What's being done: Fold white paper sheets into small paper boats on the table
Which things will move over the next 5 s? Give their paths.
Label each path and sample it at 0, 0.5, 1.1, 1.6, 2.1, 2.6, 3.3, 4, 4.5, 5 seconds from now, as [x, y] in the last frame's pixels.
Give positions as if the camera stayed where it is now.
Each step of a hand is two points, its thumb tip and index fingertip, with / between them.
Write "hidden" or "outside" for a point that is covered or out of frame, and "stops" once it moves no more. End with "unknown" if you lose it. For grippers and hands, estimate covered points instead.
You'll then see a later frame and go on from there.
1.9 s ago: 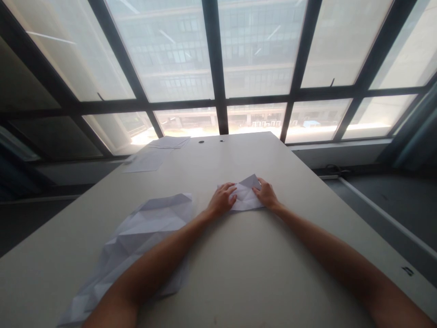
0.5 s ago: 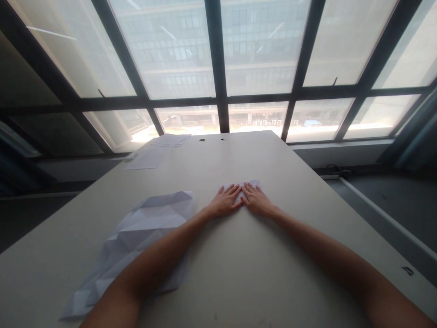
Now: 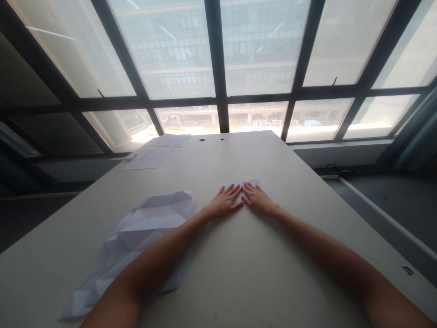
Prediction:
small folded white paper: [242, 195] [243, 195] [244, 196] [244, 195] [247, 195] [247, 193] [246, 192] [231, 201] [238, 200] [238, 200]
right hand: [242, 197]/[241, 186] [244, 197]/[241, 186] [246, 196]/[241, 187] [247, 194]/[243, 186] [256, 187]/[257, 177] [259, 185]/[258, 175] [266, 171]/[252, 176] [240, 207]/[233, 200] [244, 199]/[233, 192] [242, 202]/[236, 192]

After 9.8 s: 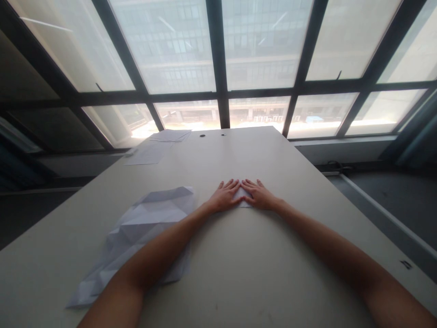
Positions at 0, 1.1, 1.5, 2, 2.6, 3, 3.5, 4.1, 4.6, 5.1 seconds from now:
left hand: [243, 198]/[243, 183] [242, 202]/[247, 191] [242, 203]/[247, 191] [243, 202]/[246, 187] [243, 202]/[247, 188] [242, 202]/[248, 189] [242, 203]/[248, 195] [242, 201]/[248, 191] [242, 201]/[248, 191] [242, 196]/[244, 187]
right hand: [243, 198]/[239, 184] [244, 193]/[243, 181] [250, 187]/[245, 182] [249, 192]/[241, 184] [246, 197]/[240, 184] [248, 188]/[246, 180] [252, 184]/[250, 181] [248, 192]/[245, 191] [247, 206]/[239, 188] [247, 197]/[241, 185]

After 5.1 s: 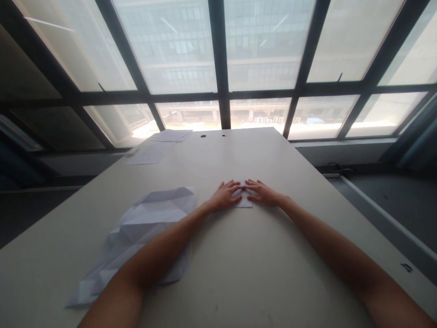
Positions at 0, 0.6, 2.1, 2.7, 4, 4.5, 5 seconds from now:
small folded white paper: [242, 195] [239, 195] [251, 200] [251, 195] [241, 198] stops
left hand: [242, 197]/[244, 188] [234, 190]/[233, 181] [246, 202]/[247, 181] [243, 194]/[246, 198] [237, 192]/[240, 186] [239, 194]/[240, 184] [242, 196]/[243, 184]
right hand: [248, 198]/[241, 186] [248, 200]/[241, 190] [250, 188]/[246, 180] [261, 177]/[259, 172] [244, 200]/[237, 194] [244, 198]/[237, 186] [241, 197]/[241, 183]

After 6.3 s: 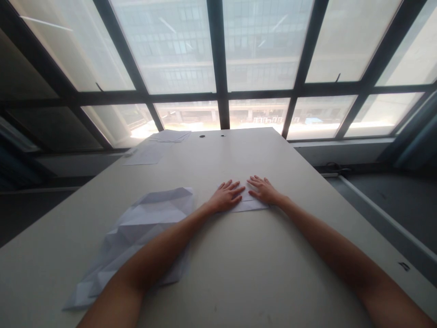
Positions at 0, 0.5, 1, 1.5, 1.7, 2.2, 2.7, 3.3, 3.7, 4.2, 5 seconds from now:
right hand: [249, 191]/[246, 181] [252, 193]/[247, 184] [261, 199]/[255, 181] [248, 192]/[249, 179] [248, 192]/[247, 181] [249, 192]/[243, 190] [251, 190]/[248, 183] [249, 196]/[244, 187] [250, 195]/[245, 193] [249, 196]/[245, 194] [255, 188]/[251, 182]

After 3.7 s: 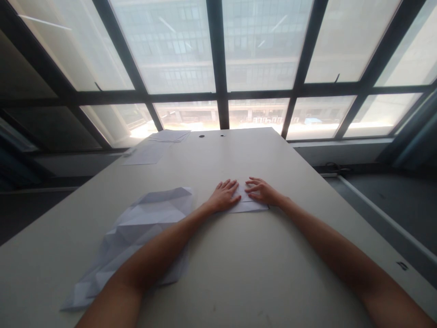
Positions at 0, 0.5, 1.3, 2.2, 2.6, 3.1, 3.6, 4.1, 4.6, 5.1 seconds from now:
left hand: [240, 196]/[240, 184] [240, 196]/[243, 187] [240, 195]/[242, 185] [240, 195]/[240, 183] [233, 188]/[233, 181] [231, 186]/[231, 168] [241, 194]/[247, 189] [241, 197]/[246, 198] [242, 200]/[249, 198] unknown
right hand: [249, 195]/[245, 193] [248, 196]/[244, 194] [254, 188]/[250, 182] [246, 196]/[240, 194] [246, 196]/[239, 191] [248, 195]/[240, 191] [247, 195]/[240, 189] [248, 195]/[240, 188] stops

